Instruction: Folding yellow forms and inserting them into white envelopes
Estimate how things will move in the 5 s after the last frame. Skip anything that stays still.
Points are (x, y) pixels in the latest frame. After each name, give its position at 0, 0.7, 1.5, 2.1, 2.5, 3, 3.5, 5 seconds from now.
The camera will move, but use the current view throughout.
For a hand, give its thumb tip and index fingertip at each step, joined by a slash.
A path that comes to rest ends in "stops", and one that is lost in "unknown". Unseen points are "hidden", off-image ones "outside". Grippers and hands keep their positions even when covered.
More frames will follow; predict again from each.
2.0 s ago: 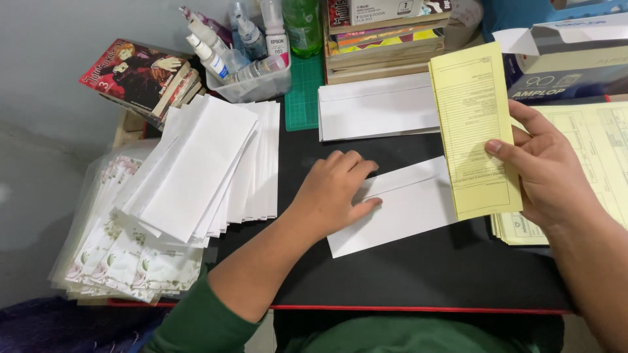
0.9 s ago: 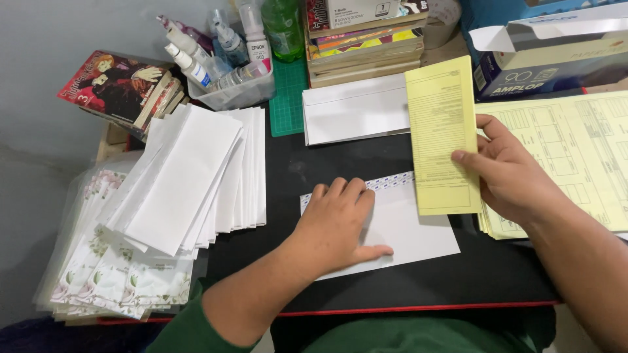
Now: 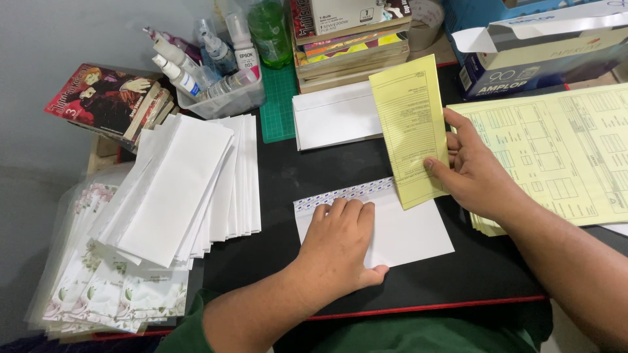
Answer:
white envelope: (374, 224) (372, 224) (372, 224) (380, 227) (382, 225) (361, 156) (347, 168) (391, 194)
folded yellow form: (410, 131) (415, 117) (399, 144) (405, 177) (405, 176) (426, 125) (423, 160) (454, 177)
left hand: (384, 271)/(366, 213) (384, 273)/(374, 196) (375, 269)/(395, 210) (369, 266)/(415, 220) (369, 257)/(415, 222) (340, 171)/(317, 140) (348, 171)/(350, 158) (375, 213)/(381, 198)
right hand: (427, 163)/(432, 113) (429, 156)/(441, 99) (433, 170)/(420, 120) (421, 193)/(409, 177) (427, 208)/(416, 180) (433, 179)/(448, 137) (426, 173)/(411, 160) (441, 165)/(450, 164)

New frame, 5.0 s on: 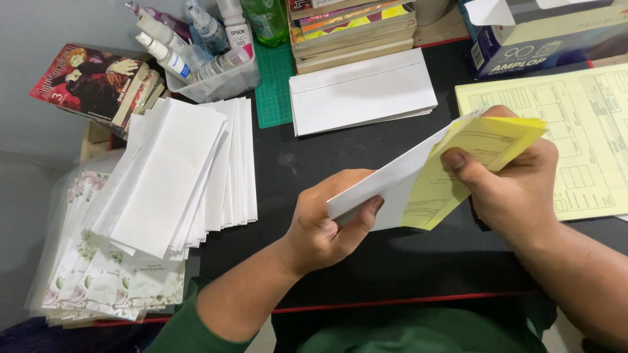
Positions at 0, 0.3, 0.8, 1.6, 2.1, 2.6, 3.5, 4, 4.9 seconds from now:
white envelope: (392, 184) (395, 182) (357, 167) (367, 176) (360, 172) (360, 176) (369, 213) (370, 214) (365, 216)
folded yellow form: (463, 165) (464, 164) (426, 161) (401, 225) (397, 222) hidden hidden hidden hidden
left hand: (376, 205)/(382, 189) (375, 206)/(384, 184) (361, 174)/(349, 144) (371, 174)/(352, 130) (348, 155)/(341, 128) (369, 173)/(335, 126) (411, 254)/(386, 161) (405, 237)/(386, 163) (372, 222)/(392, 161)
right hand: (449, 151)/(458, 150) (445, 153)/(458, 149) (443, 164)/(461, 127) (408, 181)/(404, 144) (407, 198)/(396, 181) (408, 197)/(392, 174) (425, 175)/(418, 144) (443, 166)/(417, 145) (448, 169)/(410, 154)

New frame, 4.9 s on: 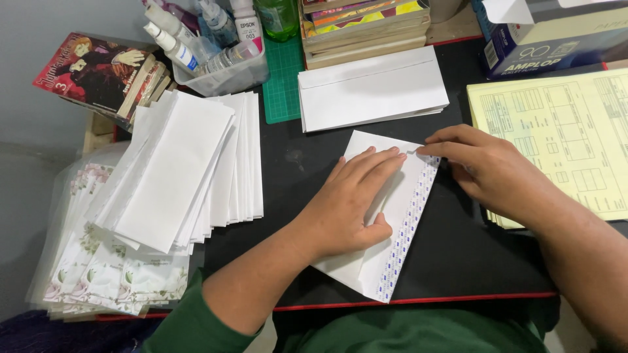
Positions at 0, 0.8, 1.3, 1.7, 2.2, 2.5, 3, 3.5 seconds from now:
white envelope: (375, 214) (385, 210) (396, 177) (405, 185) (418, 181) (344, 107) (166, 172) (174, 164)
left hand: (381, 219)/(403, 158) (333, 316)/(376, 188) (342, 217)/(346, 187) (336, 197)/(341, 194) (396, 215)/(363, 134) (300, 168)/(300, 147) (123, 166)/(138, 142) (270, 188)/(247, 136)
right hand: (459, 168)/(421, 152) (454, 174)/(458, 133) (456, 161)/(453, 130) (461, 166)/(464, 130) (481, 259)/(474, 236) (436, 285)/(448, 235) (448, 208)/(478, 151) (484, 174)/(518, 152)

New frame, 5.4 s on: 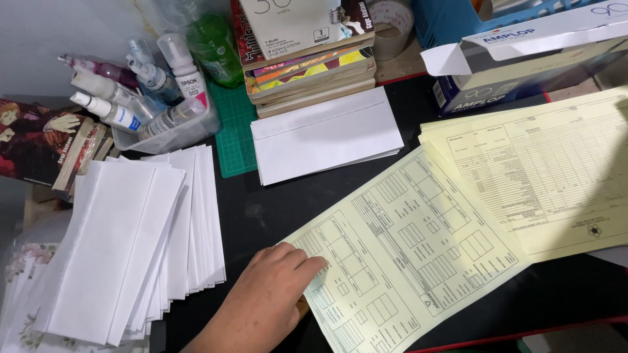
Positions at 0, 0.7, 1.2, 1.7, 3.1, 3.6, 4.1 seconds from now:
yellow docket form: (404, 250) (404, 259) (399, 309) (362, 278) (346, 194) (345, 241) (319, 267)
left hand: (307, 296)/(325, 266) (293, 295)/(317, 291) (272, 266)/(265, 242) (180, 247)/(158, 207) (186, 238)/(172, 237) (189, 249)/(189, 270) (194, 253)/(169, 270)

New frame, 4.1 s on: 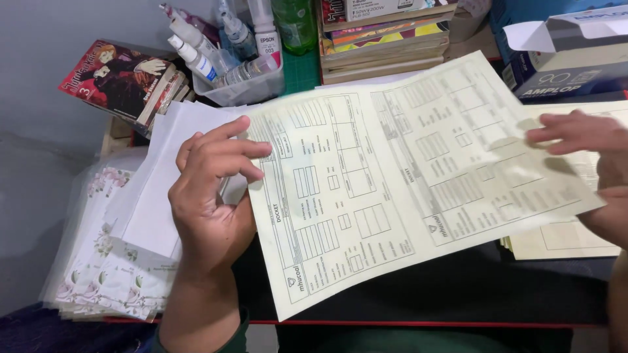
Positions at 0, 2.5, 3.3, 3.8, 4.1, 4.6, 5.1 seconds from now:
yellow docket form: (404, 181) (449, 188) (391, 221) (390, 217) (383, 222) (368, 223) (368, 223)
left hand: (276, 171)/(255, 179) (320, 209)/(305, 120) (350, 210)/(342, 160) (384, 261)/(372, 181) (374, 262)/(366, 182) (377, 260)/(363, 176) (386, 259)/(371, 178)
right hand: (540, 189)/(555, 151) (578, 149)/(582, 98) (465, 204)/(490, 159) (474, 208)/(488, 163) (449, 222)/(431, 207) (412, 244)/(397, 227) (407, 247)/(396, 236)

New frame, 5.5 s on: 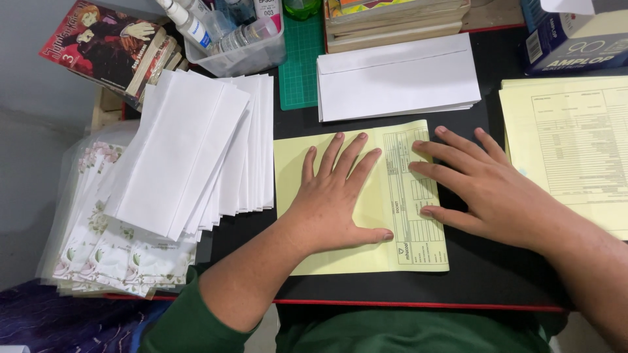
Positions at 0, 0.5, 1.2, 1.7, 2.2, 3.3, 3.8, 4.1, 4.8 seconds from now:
yellow docket form: (373, 201) (372, 201) (372, 202) (370, 203) (371, 202) (377, 199) (409, 211) (411, 194) (398, 199)
left hand: (391, 237)/(378, 151) (390, 238)/(375, 151) (389, 239)/(375, 151) (390, 240)/(375, 152) (389, 239)/(375, 151) (391, 215)/(363, 120) (135, 212)/(176, 81) (243, 193)/(257, 117) (380, 212)/(387, 133)
right hand: (423, 215)/(409, 167) (424, 235)/(412, 156) (423, 231)/(414, 142) (462, 251)/(429, 189) (485, 266)/(439, 227) (422, 203)/(417, 154) (489, 191)/(493, 191) (484, 192)/(469, 203) (427, 198)/(425, 184)

